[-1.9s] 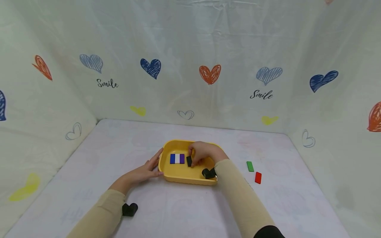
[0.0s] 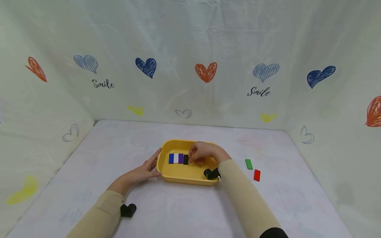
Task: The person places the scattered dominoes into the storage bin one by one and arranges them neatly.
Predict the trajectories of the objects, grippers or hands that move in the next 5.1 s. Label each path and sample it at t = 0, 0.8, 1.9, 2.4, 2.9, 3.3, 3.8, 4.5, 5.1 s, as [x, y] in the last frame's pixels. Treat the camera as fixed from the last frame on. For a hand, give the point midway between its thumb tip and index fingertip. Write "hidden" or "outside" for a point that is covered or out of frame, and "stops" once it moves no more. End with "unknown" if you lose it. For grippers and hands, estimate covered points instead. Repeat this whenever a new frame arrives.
red domino: [257, 175] [257, 175] [257, 175] [257, 175] [257, 175] [257, 175] [257, 175] [257, 175] [251, 167]
right hand: [188, 162] [187, 165] [214, 152] [233, 156] [249, 163] [254, 166] [256, 176] [256, 178] [250, 169]

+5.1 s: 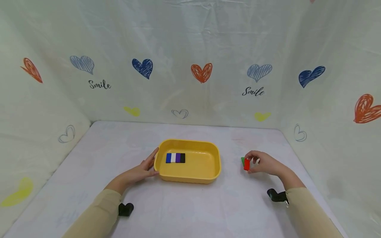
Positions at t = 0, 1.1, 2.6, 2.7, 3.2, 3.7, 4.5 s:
red domino: [246, 165] [211, 149] [186, 157] stops
right hand: [246, 167] [209, 151] [183, 159] stops

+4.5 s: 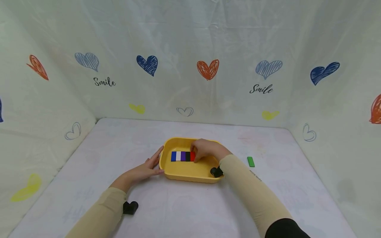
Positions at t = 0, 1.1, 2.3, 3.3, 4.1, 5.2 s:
green domino: [251, 162] [251, 162] [251, 162] [251, 161] [251, 161] [239, 152]
right hand: [190, 158] [201, 147] [244, 159] [251, 164] [252, 163] [240, 154]

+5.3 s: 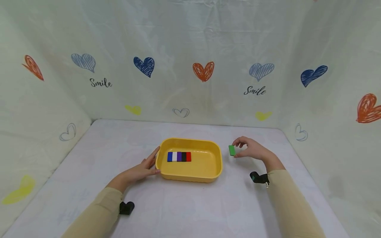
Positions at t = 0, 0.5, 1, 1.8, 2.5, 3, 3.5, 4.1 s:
green domino: [232, 150] [218, 146] [208, 146] [198, 153] [196, 158] stops
right hand: [232, 152] [218, 148] [208, 148] [198, 155] [196, 160] [195, 161] [195, 161] [195, 165]

